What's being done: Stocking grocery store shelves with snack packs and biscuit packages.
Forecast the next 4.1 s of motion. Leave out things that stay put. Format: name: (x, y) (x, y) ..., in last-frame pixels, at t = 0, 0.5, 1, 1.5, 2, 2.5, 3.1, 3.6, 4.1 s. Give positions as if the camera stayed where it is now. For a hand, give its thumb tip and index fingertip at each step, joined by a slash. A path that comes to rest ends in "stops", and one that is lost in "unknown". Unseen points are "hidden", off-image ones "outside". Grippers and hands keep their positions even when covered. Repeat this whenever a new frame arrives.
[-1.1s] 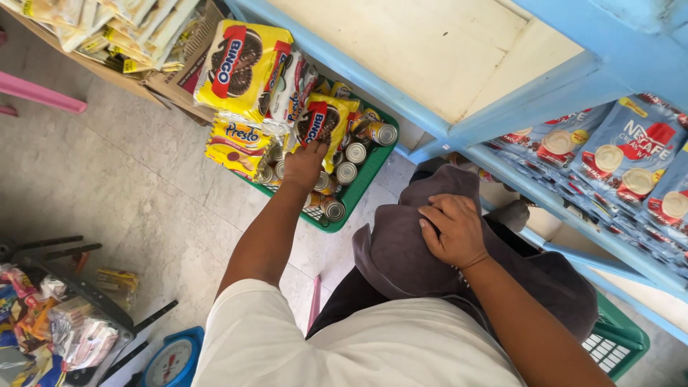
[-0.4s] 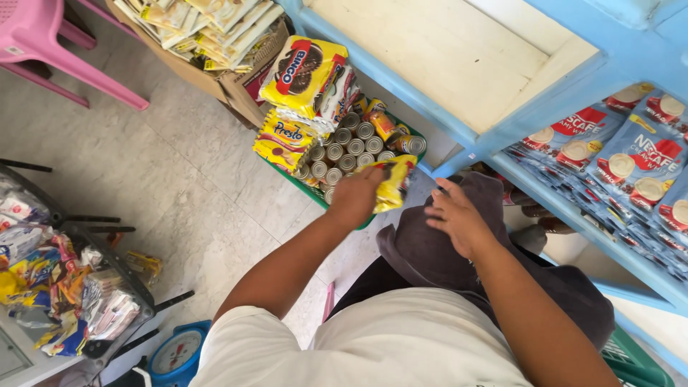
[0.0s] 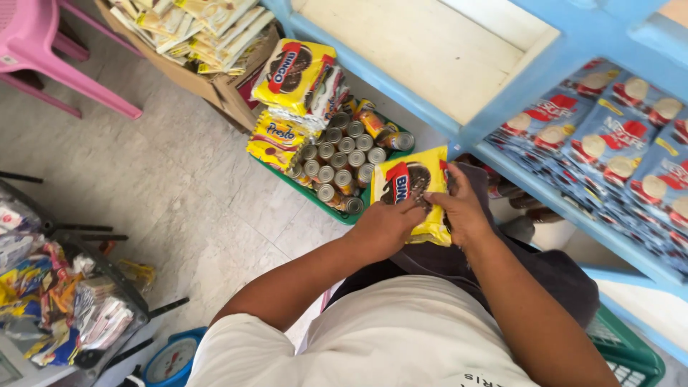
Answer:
yellow Bingo cookie pack: (411, 193) (458, 206) (457, 199) (454, 202) (459, 200) outside hidden outside outside
left hand: (408, 226)/(419, 214) (414, 229)/(424, 213) (398, 222)/(420, 212) (401, 233)/(419, 206) (405, 219)/(421, 202) (556, 164)/(621, 153) unknown
right hand: (431, 194)/(447, 165) (486, 216)/(499, 190) (460, 246)/(489, 202) (464, 255)/(474, 210) (470, 247)/(479, 207) (676, 241)/outside unknown

